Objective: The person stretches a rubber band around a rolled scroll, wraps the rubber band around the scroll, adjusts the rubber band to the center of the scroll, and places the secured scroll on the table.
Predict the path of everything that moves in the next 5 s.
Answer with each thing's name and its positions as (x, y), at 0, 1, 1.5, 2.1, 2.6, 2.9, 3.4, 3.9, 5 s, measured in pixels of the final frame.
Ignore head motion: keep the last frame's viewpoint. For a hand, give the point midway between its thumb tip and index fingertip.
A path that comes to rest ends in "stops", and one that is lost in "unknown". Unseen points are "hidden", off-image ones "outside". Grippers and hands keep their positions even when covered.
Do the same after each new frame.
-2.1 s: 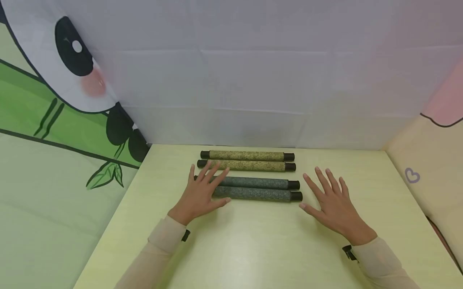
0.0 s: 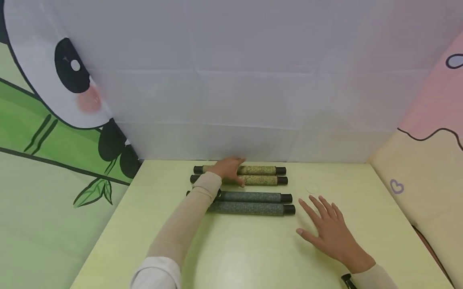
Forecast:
yellow-green patterned scroll: (239, 175) (240, 175) (240, 175) (239, 175) (235, 171) (236, 167) (237, 161) (236, 160) (258, 179)
left hand: (239, 172) (237, 174) (236, 176) (234, 179) (230, 176) (229, 171) (228, 164) (230, 161) (254, 185)
right hand: (291, 214) (293, 216) (291, 216) (291, 217) (288, 217) (285, 217) (281, 218) (280, 215) (277, 202)

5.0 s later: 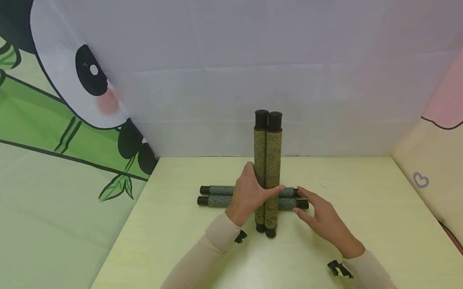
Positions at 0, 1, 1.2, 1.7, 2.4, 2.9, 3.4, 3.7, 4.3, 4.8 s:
left hand: (264, 180) (271, 179) (271, 179) (270, 179) (275, 186) stops
right hand: (289, 197) (269, 138) (263, 138) (265, 138) (255, 140) (257, 138) (311, 133) (316, 160) (319, 178) (319, 178)

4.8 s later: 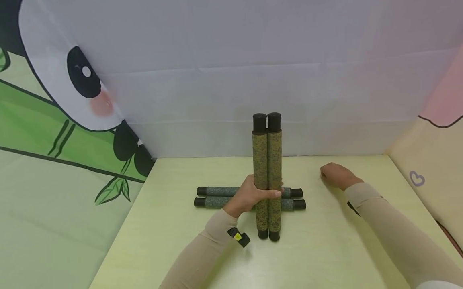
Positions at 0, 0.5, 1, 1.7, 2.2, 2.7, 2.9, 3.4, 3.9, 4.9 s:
thin white rubber band: (325, 180) (326, 178) (320, 167) (316, 168) (315, 169) (316, 171) (315, 171) (312, 171) (310, 174) (307, 174)
right hand: (317, 177) (317, 176) (311, 160) (307, 162) (306, 165) (309, 160) (307, 159) (307, 156) (302, 162) (294, 164)

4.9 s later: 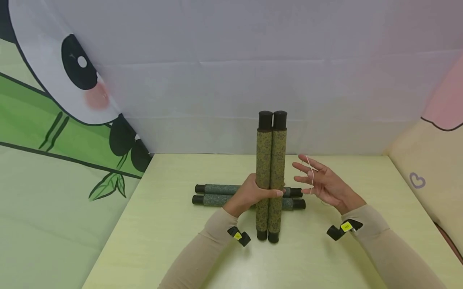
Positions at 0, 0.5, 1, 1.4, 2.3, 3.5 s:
thin white rubber band: (311, 173) (314, 161) (303, 123) (286, 123) (266, 128) (271, 143)
right hand: (296, 163) (293, 154) (287, 124) (272, 124) (253, 130) (262, 143)

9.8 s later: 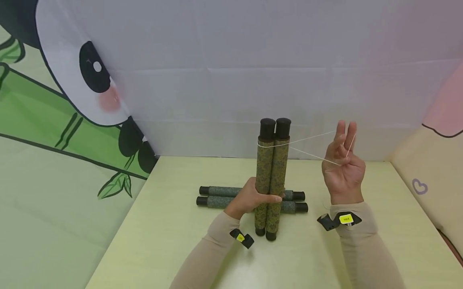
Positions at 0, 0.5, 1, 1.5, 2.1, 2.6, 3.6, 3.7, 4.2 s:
thin white rubber band: (307, 147) (313, 144) (300, 144) (291, 140) (276, 140) (266, 139) (262, 143) (263, 144) (273, 154)
right hand: (339, 134) (349, 131) (315, 124) (287, 123) (263, 128) (254, 130) (256, 142) (257, 144) (263, 153)

